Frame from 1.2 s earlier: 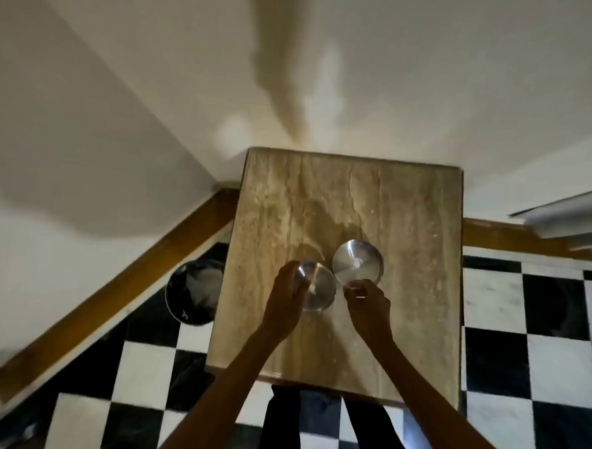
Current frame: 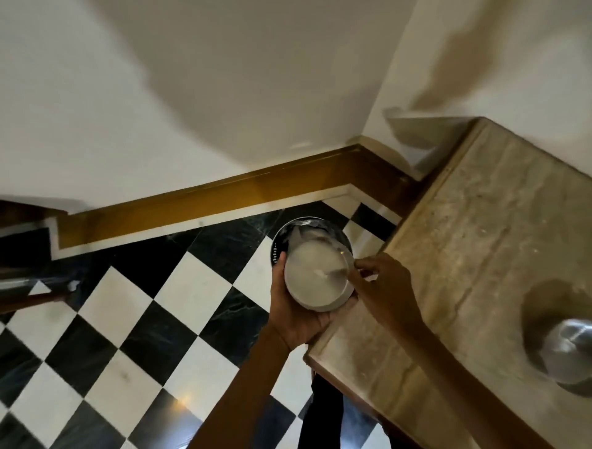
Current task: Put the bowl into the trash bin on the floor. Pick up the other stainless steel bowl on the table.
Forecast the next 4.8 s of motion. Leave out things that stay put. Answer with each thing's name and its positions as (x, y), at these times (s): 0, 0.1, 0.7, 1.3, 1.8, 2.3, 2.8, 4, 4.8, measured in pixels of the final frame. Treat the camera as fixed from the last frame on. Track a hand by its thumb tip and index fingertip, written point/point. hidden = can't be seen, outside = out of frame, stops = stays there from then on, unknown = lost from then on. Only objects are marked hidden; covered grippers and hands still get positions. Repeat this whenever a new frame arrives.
small stainless steel bowl: (319, 273) (311, 262) (306, 250) (314, 255) (312, 261) (319, 268) (440, 337) (545, 241) (545, 241)
small stainless steel bowl: (570, 352) (570, 352) (570, 352) (570, 352) (570, 352) (570, 352) (570, 352) (570, 352) (420, 305)
left hand: (292, 253)/(335, 261) (287, 240)/(321, 248) (323, 276)/(300, 222) (329, 282)/(306, 227) (329, 289)/(303, 232) (323, 259)/(323, 252) (429, 307)/(437, 320) (537, 289)/(531, 281) (409, 283)/(452, 299)
right hand: (349, 269)/(351, 275) (339, 263)/(338, 271) (298, 273)/(306, 232) (298, 302)/(306, 250) (295, 301)/(307, 248) (353, 279)/(360, 248) (465, 355)/(463, 338) outside (469, 323)/(468, 299)

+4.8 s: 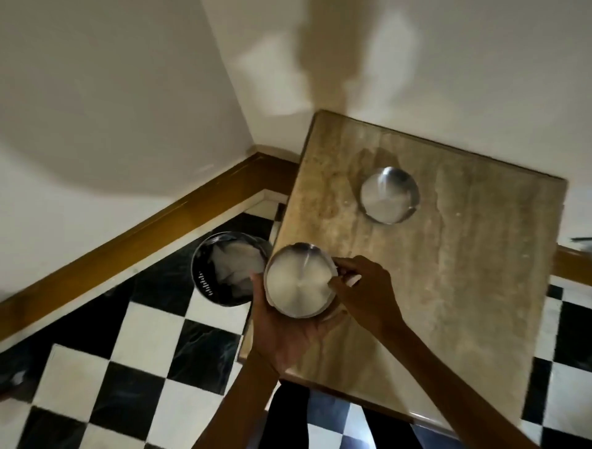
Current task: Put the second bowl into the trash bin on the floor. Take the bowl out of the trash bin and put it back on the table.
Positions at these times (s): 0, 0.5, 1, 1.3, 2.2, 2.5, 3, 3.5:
small stainless steel bowl: (301, 280) (226, 264) (220, 267) (224, 266) (221, 268) (279, 279) (425, 282) (448, 222)
left hand: (268, 268)/(320, 267) (211, 250)/(224, 251) (237, 288)/(206, 245) (242, 289)/(210, 246) (238, 284)/(210, 251) (248, 259)/(285, 268) (412, 274)/(411, 269) (447, 238)/(433, 223)
right hand: (331, 282)/(328, 263) (241, 259)/(237, 249) (202, 305)/(207, 258) (208, 313)/(208, 264) (225, 275)/(234, 241) (296, 285)/(291, 261) (448, 292)/(442, 285) (463, 247)/(467, 237)

